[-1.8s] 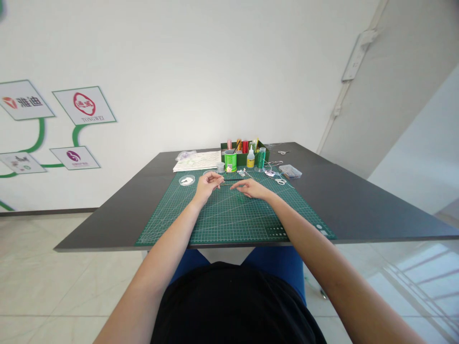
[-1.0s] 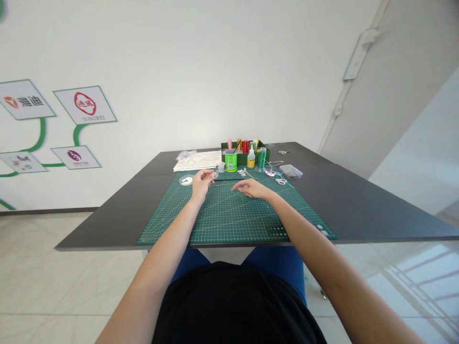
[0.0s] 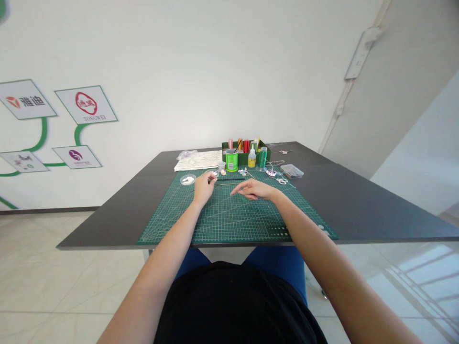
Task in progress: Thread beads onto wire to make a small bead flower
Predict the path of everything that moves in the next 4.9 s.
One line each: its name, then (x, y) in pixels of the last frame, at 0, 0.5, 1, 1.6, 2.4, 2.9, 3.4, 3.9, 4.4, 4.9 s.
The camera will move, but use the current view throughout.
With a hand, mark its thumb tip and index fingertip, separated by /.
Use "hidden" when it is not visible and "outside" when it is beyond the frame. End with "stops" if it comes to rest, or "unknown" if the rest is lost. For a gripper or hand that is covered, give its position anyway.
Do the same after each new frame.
small pale pink flower on green wire stem: (222, 173) (228, 181) (234, 188) (241, 194) (245, 195) (242, 187) (237, 178) (232, 173) (229, 171) (228, 172)
left hand: (216, 179)/(217, 181) (221, 185)/(222, 186) (226, 191)/(227, 192) (234, 197)/(233, 197) (237, 199)/(236, 197) (234, 192)/(232, 190) (231, 186)/(228, 184) (228, 182)/(224, 180) (225, 180)/(224, 176) (224, 180)/(222, 177)
right hand: (238, 193)/(231, 196) (239, 192)/(231, 194) (241, 188)/(233, 190) (243, 182)/(234, 180) (243, 180)/(234, 177) (241, 186)/(233, 182) (239, 190)/(232, 188) stops

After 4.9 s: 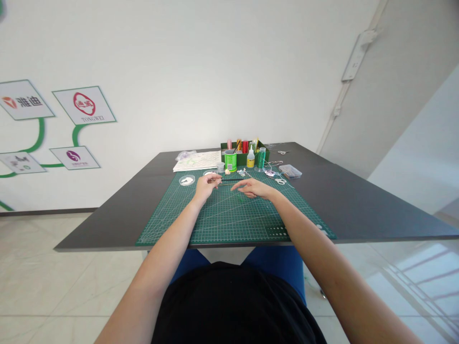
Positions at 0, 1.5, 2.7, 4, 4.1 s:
small pale pink flower on green wire stem: (227, 172) (206, 166) (199, 164) (232, 175) (231, 174)
left hand: (223, 181)/(221, 177) (208, 171)/(206, 169) (201, 169)/(199, 167) (228, 184)/(228, 180) (227, 182)/(227, 179)
right hand: (237, 190)/(231, 191) (270, 169)/(266, 169) (284, 171)/(286, 162) (232, 189)/(227, 180) (232, 187)/(227, 180)

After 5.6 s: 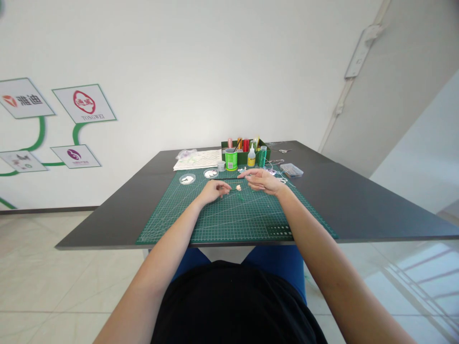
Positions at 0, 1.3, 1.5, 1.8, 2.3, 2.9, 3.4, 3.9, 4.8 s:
small pale pink flower on green wire stem: (237, 188) (246, 195) (244, 192) (243, 188) (237, 177) (228, 168) (223, 167) (220, 167) (227, 178)
left hand: (231, 192)/(231, 190) (238, 199)/(239, 196) (237, 195)/(238, 193) (235, 192)/(235, 190) (231, 186)/(230, 183) (224, 177)/(222, 176) (220, 175)/(217, 174) (215, 174)/(214, 174) (220, 184)/(222, 183)
right hand: (246, 179)/(240, 179) (241, 179)/(236, 179) (241, 180)/(236, 180) (241, 180)/(236, 181) (239, 182)/(236, 183) (237, 186)/(234, 187) (237, 188)/(233, 190) (237, 191)/(233, 194) (240, 193)/(232, 195)

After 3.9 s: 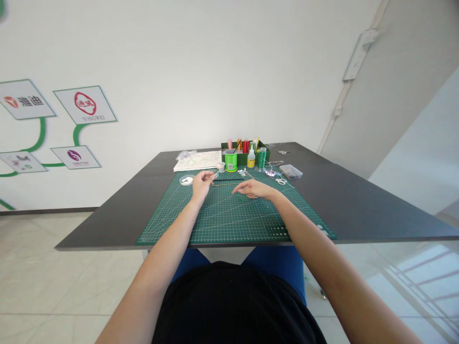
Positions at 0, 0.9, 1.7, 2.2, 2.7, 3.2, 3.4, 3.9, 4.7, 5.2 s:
small pale pink flower on green wire stem: (219, 168) (227, 179) (238, 191) (242, 197) (244, 196) (243, 192) (242, 190) (239, 183) (232, 174) (230, 172)
left hand: (215, 175)/(214, 174) (220, 185)/(222, 184) (230, 194)/(230, 193) (235, 201)/(235, 199) (236, 200)/(237, 198) (236, 197)/(236, 194) (235, 195)/(234, 193) (233, 189)/(231, 187) (228, 182)/(226, 181) (226, 180)/(225, 177)
right hand: (237, 192)/(233, 195) (239, 194)/(232, 196) (243, 184)/(235, 184) (242, 183)/(233, 180) (242, 181)/(233, 178) (240, 183)/(233, 180) (240, 186)/(233, 182) (239, 189)/(234, 186) (237, 191)/(231, 190) (237, 191)/(232, 192)

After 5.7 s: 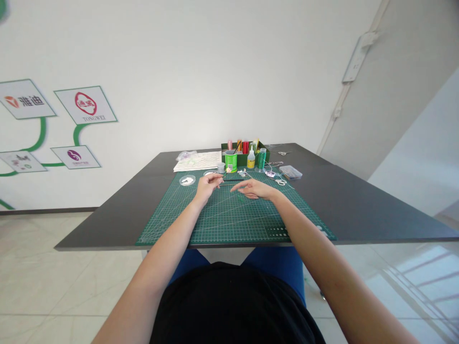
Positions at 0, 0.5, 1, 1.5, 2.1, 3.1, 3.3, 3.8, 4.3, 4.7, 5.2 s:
small pale pink flower on green wire stem: (228, 171) (226, 170) (225, 169) (225, 169) (231, 176) (227, 174) (228, 177) (236, 186) (242, 195) (242, 192) (238, 183)
left hand: (223, 180)/(222, 176) (223, 180)/(221, 177) (222, 179)/(221, 176) (223, 179)/(221, 176) (229, 184)/(227, 181) (224, 182)/(223, 180) (224, 184)/(223, 182) (231, 193)/(230, 191) (235, 200)/(236, 198) (235, 197)/(236, 194) (233, 190)/(232, 187)
right hand: (238, 191)/(231, 192) (237, 191)/(229, 191) (245, 176)/(240, 175) (251, 177)/(252, 170) (229, 193)/(223, 178) (235, 184)/(230, 187) (236, 184)/(230, 186) (240, 179)/(233, 180) (241, 178)/(234, 179) (240, 181)/(234, 181) (240, 186)/(235, 186)

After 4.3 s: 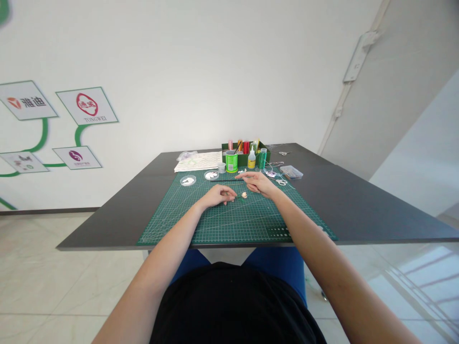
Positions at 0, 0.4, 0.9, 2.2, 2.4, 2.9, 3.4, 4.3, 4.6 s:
small pale pink flower on green wire stem: (243, 195) (243, 192) (239, 183) (226, 174) (226, 175) (230, 180) (237, 188) (242, 190) (241, 188)
left hand: (236, 200)/(237, 198) (236, 197)/(237, 195) (234, 190)/(233, 187) (221, 182)/(222, 179) (220, 183)/(222, 180) (224, 186)/(225, 184) (230, 193)/(232, 191) (235, 194)/(235, 193) (234, 192)/(235, 190)
right hand: (242, 179)/(235, 179) (241, 181)/(234, 181) (240, 186)/(236, 186) (239, 192)/(235, 197) (240, 190)/(235, 194) (241, 187)/(234, 189) (242, 182)/(234, 182) (241, 184)/(232, 183) (241, 186)/(233, 185)

